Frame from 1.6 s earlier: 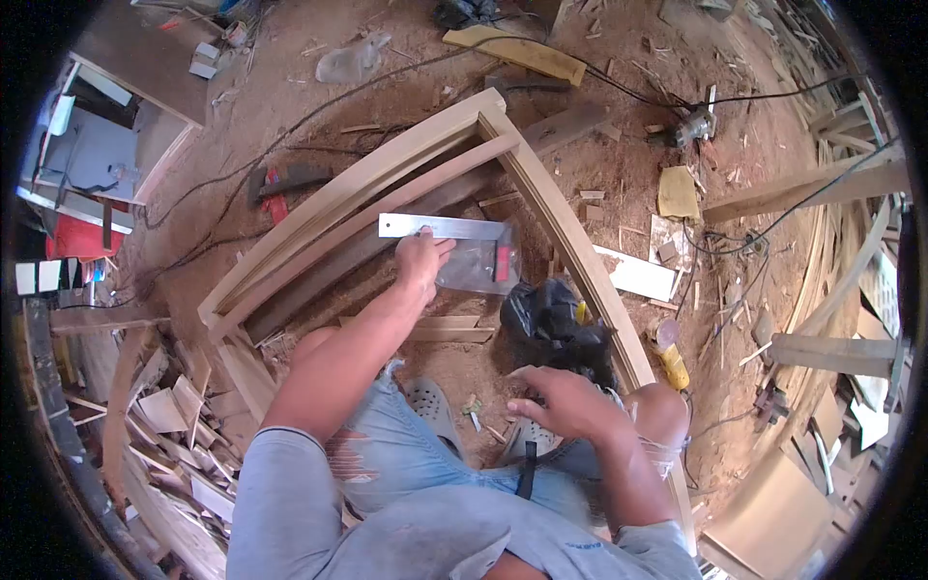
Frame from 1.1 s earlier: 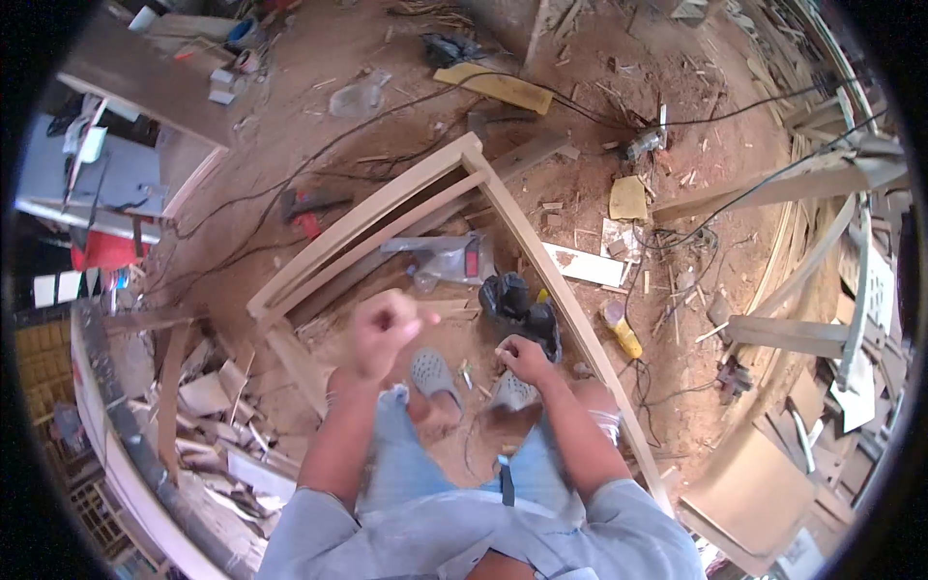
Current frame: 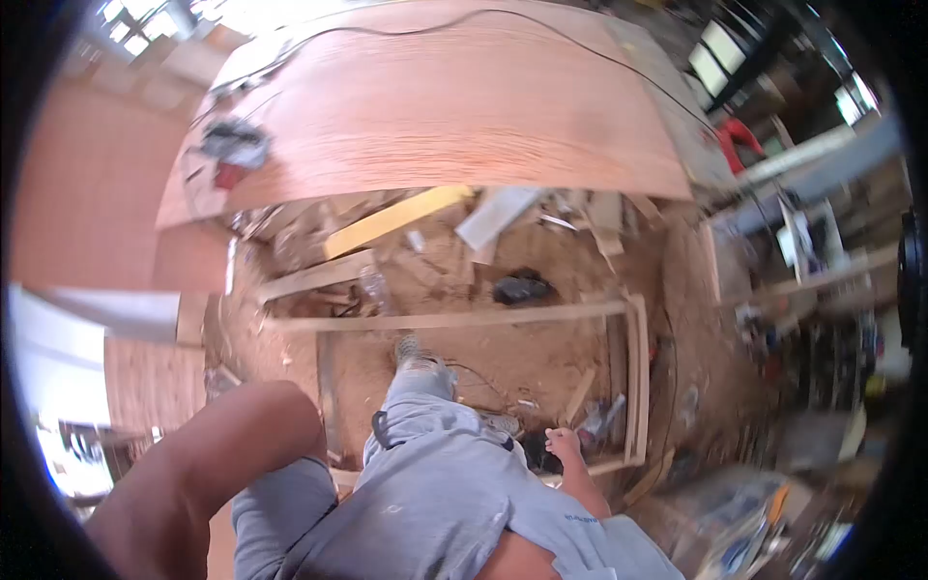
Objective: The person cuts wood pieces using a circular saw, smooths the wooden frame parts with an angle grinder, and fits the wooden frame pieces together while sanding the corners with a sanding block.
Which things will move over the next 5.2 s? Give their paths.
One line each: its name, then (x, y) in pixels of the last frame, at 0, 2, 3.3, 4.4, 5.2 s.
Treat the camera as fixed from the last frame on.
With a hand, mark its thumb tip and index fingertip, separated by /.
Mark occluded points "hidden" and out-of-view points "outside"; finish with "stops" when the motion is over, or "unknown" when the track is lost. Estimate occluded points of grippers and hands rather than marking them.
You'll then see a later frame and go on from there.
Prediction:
long thin pinkish wooden strip: (632, 380) (632, 380) (632, 380) (632, 380) (623, 396)
right hand: (546, 431)/(547, 437) (395, 459)/(398, 466) (587, 475)/(590, 470) (596, 440)/(593, 446) (596, 434)/(594, 445)

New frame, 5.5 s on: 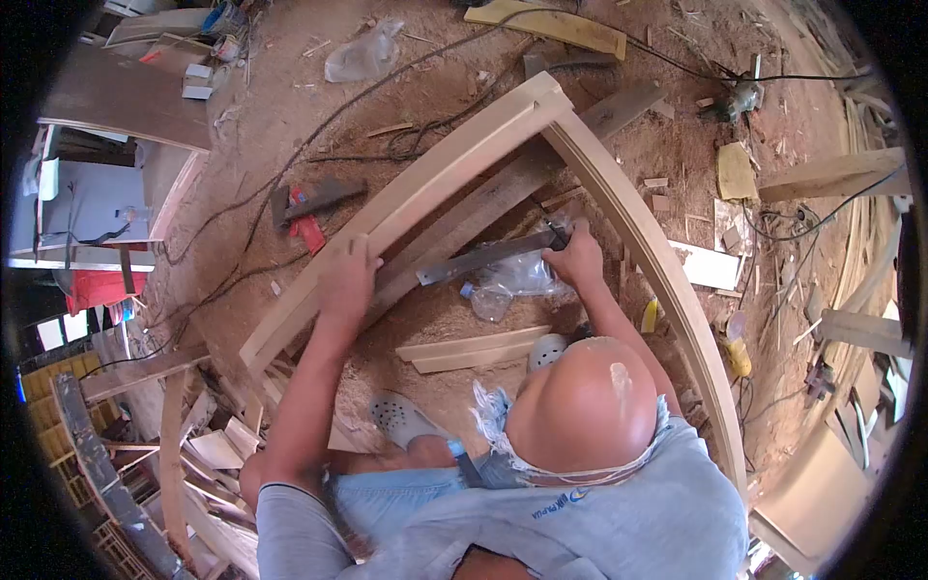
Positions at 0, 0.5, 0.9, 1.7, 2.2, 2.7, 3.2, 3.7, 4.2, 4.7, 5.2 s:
metal try square with red handle: (500, 252) (498, 245) (491, 193) (482, 166) stops
long thin pinkish wooden strip: (399, 220) (389, 194) (398, 184) stops
dark marking pen: (557, 232) (568, 218) (593, 197) (635, 161) hidden hidden hidden hidden hidden hidden (567, 126)
left hand: (380, 265)/(364, 244) (396, 239)/(382, 220) (553, 204)/(543, 214) (550, 147)/(551, 151) stops
right hand: (545, 253)/(572, 230) (547, 229)/(562, 241) (603, 150)/(594, 150) (621, 130)/(623, 137) (691, 207)/(692, 201) (704, 413)/(698, 407) (692, 412)/(686, 406) (694, 397)/(689, 393) (697, 393)/(693, 389) (731, 337)/(737, 330) (554, 111)/(559, 89)

